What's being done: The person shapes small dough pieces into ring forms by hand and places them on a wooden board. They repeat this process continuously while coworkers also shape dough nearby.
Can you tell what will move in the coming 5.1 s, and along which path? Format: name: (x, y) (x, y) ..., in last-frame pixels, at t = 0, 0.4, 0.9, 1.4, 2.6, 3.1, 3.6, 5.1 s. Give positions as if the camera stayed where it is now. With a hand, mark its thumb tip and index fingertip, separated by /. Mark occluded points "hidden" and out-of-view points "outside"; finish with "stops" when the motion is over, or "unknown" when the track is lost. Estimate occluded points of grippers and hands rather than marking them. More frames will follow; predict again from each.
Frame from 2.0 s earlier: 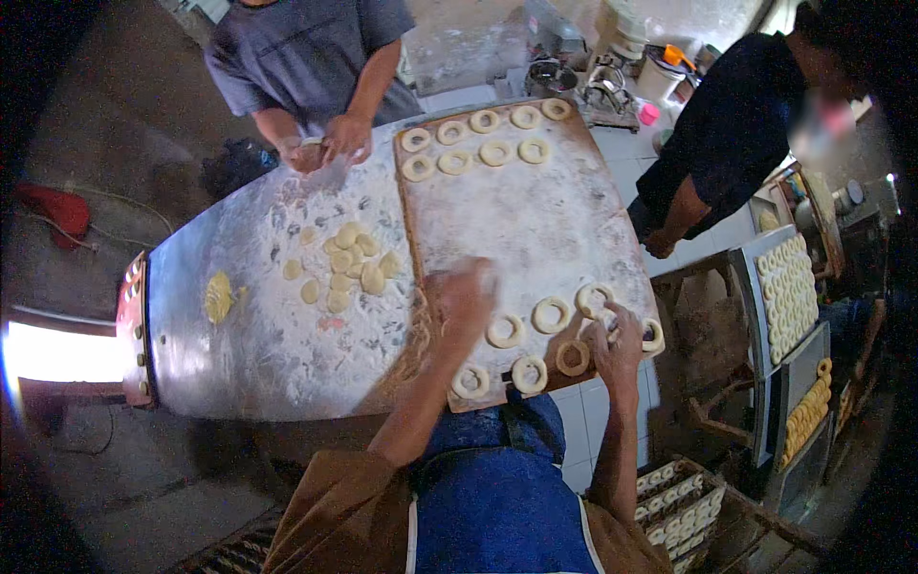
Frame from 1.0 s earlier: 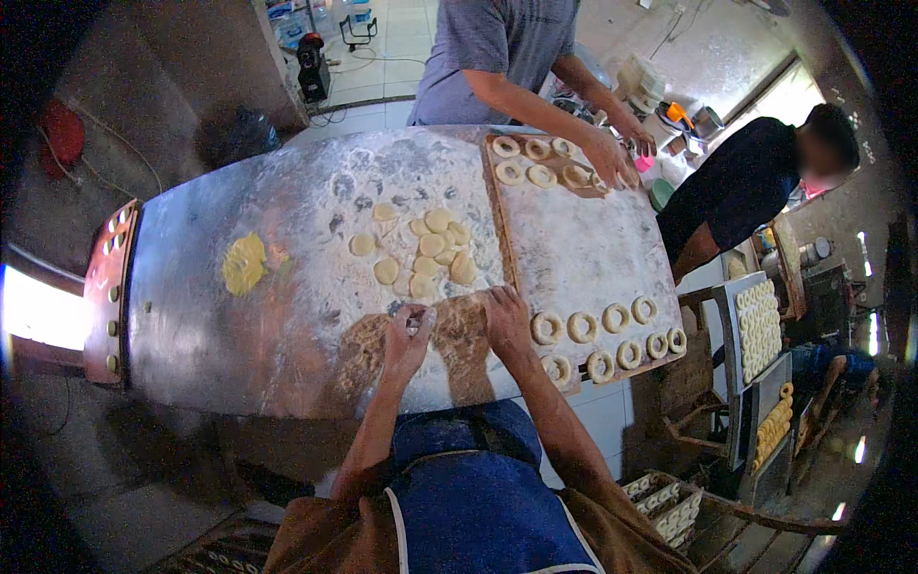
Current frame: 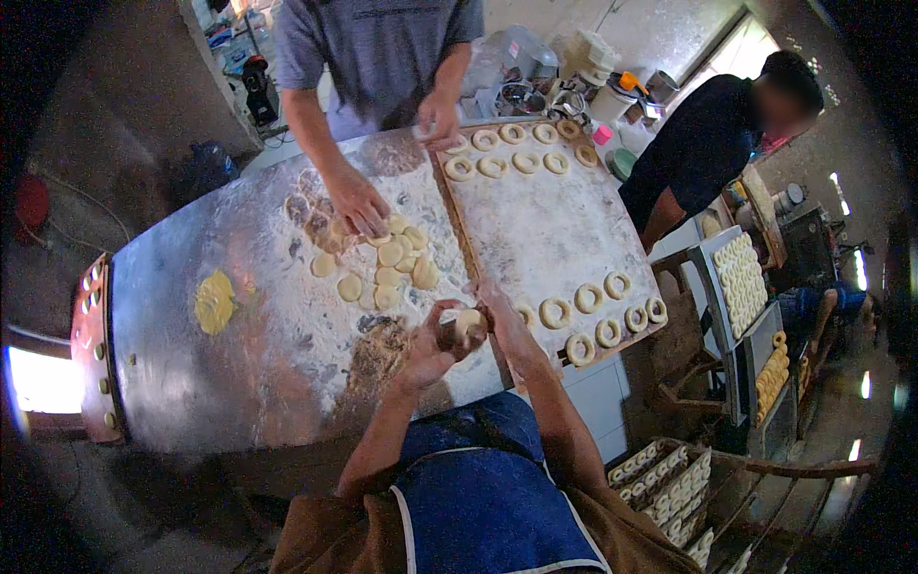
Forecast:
pale dough piece: (468, 321) (506, 311) (566, 312) (611, 309) (641, 276) stops
pale dough piece: hidden hidden hidden hidden hidden (388, 299) (382, 365) (512, 309)
left hand: (469, 336)/(461, 310) (492, 290)/(489, 286) (563, 287)/(557, 301) (613, 287)/(602, 289) (532, 257)/(521, 243) (405, 310)/(391, 295) (389, 354)/(382, 344) (482, 291)/(494, 283)
right hand: (477, 299)/(470, 290) (511, 290)/(508, 315) (578, 303)/(581, 318) (622, 297)/(613, 312) (658, 304)/(668, 291) (524, 335)/(526, 310) (414, 321)/(421, 307) (526, 294)/(518, 321)

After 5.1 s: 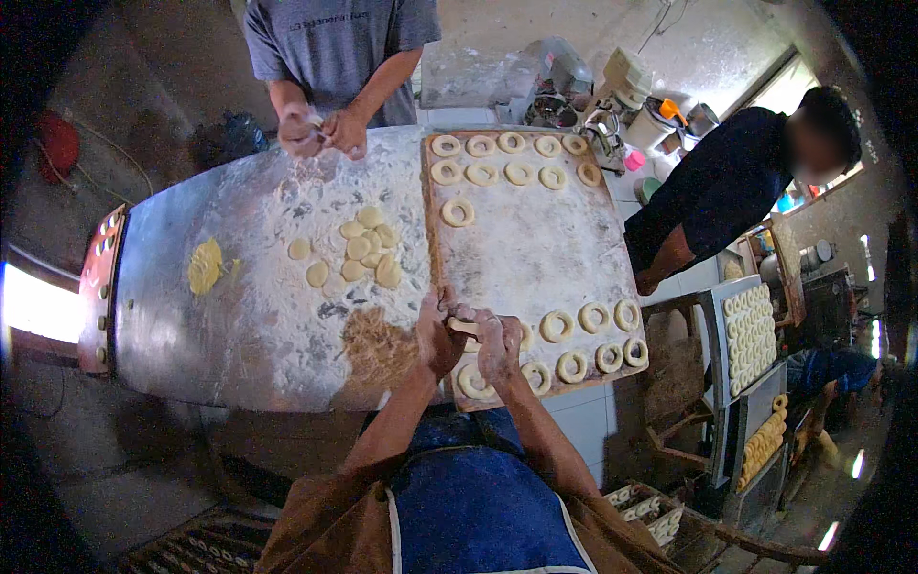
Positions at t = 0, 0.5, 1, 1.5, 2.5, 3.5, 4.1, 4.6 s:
pale dough piece: (462, 324) (501, 338) (479, 329) (461, 282) (467, 288) stops
pale dough piece: hidden hidden hidden hidden (341, 307) (388, 321) (460, 325) (492, 324)
left hand: (441, 300)/(459, 295) (491, 307)/(486, 301) (437, 307)/(450, 308) (442, 280)/(432, 278) (335, 318)/(334, 307) (367, 302)/(369, 300) (444, 304)/(449, 299) (470, 303)/(473, 309)
right hand: (479, 312)/(469, 337) (511, 322)/(500, 343) (494, 322)/(490, 321) (466, 313)/(477, 278) (348, 318)/(366, 296) (402, 300)/(395, 325) (462, 308)/(462, 330) (497, 308)/(493, 332)

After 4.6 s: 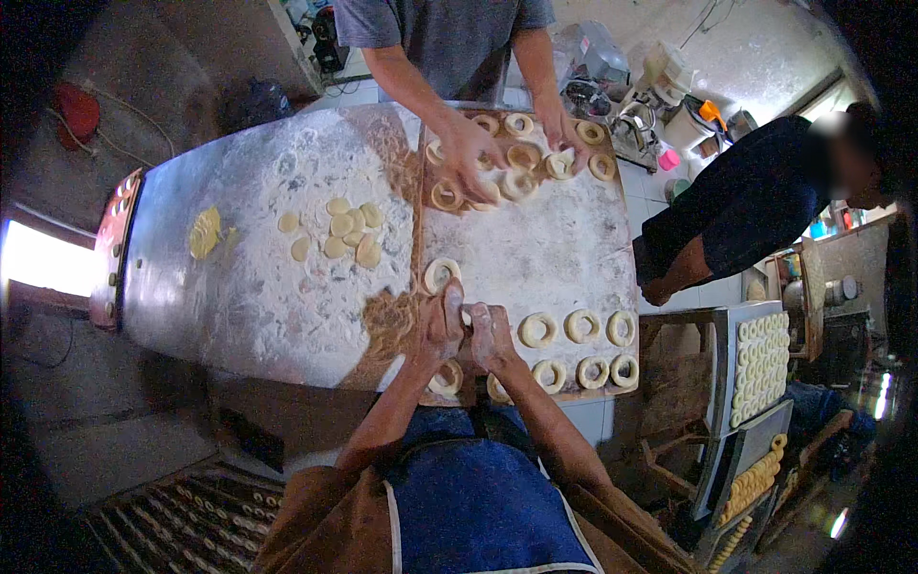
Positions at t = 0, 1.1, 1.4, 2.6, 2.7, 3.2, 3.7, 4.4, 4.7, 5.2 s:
pale dough piece: (466, 317) (486, 274) stops
pale dough piece: hidden hidden hidden (314, 292) (329, 296) (381, 300) (453, 318) (543, 273) (534, 268) (534, 268)
left hand: (451, 291)/(456, 297) (481, 275)/(472, 261) (320, 252)/(312, 241) (324, 294)/(329, 269) (334, 305)/(341, 275) (357, 271)/(379, 276) (438, 292)/(453, 293) (523, 251)/(513, 248) (531, 262)/(517, 244) (339, 257)/(324, 247)
right hand: (468, 302)/(465, 326) (503, 307)/(509, 284) (484, 318)/(494, 300) (319, 307)/(330, 266) (341, 277)/(351, 254) (401, 281)/(388, 305) (458, 312)/(455, 330) (549, 286)/(561, 270) (540, 303)/(545, 274) (456, 306)/(452, 282)

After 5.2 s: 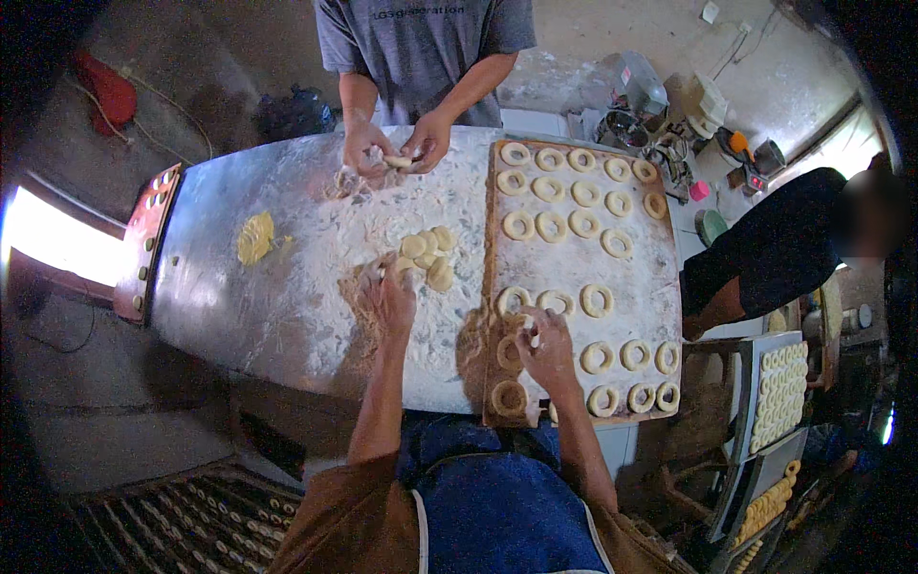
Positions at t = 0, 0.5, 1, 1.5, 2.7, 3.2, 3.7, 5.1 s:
pale dough piece: (403, 267) (415, 306) (411, 327) (467, 324) (606, 347) (637, 312) stops
left hand: (406, 277)/(391, 265) (408, 311)/(411, 298) (404, 336)/(405, 303) (439, 296)/(455, 306) (600, 314)/(597, 327) (621, 278)/(613, 279) (621, 297)/(610, 282) (407, 323)/(403, 304)
right hand: (527, 333)/(527, 310) (416, 315)/(426, 297) (427, 300)/(424, 288) (484, 310)/(471, 328) (618, 335)/(609, 355) (638, 320)/(650, 309) (623, 331)/(633, 314) (480, 303)/(481, 286)

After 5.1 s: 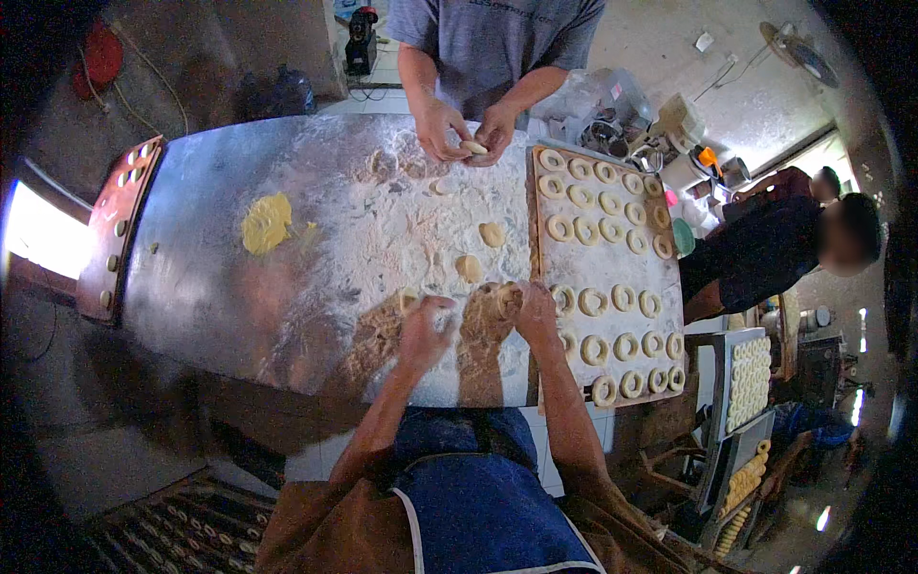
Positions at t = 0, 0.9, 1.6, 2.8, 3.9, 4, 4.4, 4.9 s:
pale dough piece: (508, 297) (518, 322) (576, 324) (603, 335) (674, 306) stops
left hand: (453, 321)/(448, 301) (505, 320)/(499, 304) (545, 298)/(550, 297) (566, 307)/(568, 311) (659, 285)/(654, 274) (658, 291)/(654, 281) (573, 295)/(569, 274) (434, 313)/(417, 301)
right hand: (516, 300)/(519, 283) (512, 338)/(514, 301) (587, 308)/(572, 329) (620, 340)/(611, 348) (660, 321)/(676, 314) (660, 317)/(675, 308) (676, 315)/(684, 309) (582, 339)/(584, 319)

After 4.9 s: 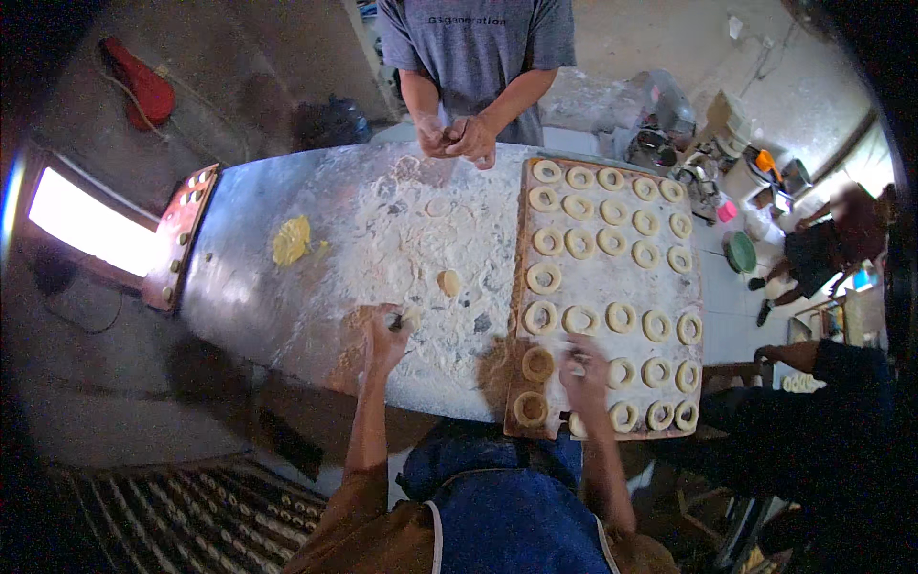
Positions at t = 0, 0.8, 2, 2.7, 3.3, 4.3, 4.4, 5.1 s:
pale dough piece: (393, 320) (451, 337) (526, 346) (583, 354) (618, 348) (616, 280) stops
left hand: (415, 322)/(403, 311) (438, 344)/(435, 329) (507, 320)/(519, 314) (557, 323)/(566, 323) (603, 315)/(599, 328) (596, 267)/(585, 256) (608, 271)/(596, 259) (461, 292)/(445, 281)
right hand: (563, 360)/(566, 339) (458, 341)/(464, 332) (545, 329)/(524, 351) (590, 344)/(577, 359) (631, 330)/(605, 347) (631, 307)/(644, 279) (625, 309)/(633, 282) (574, 339)/(577, 319)

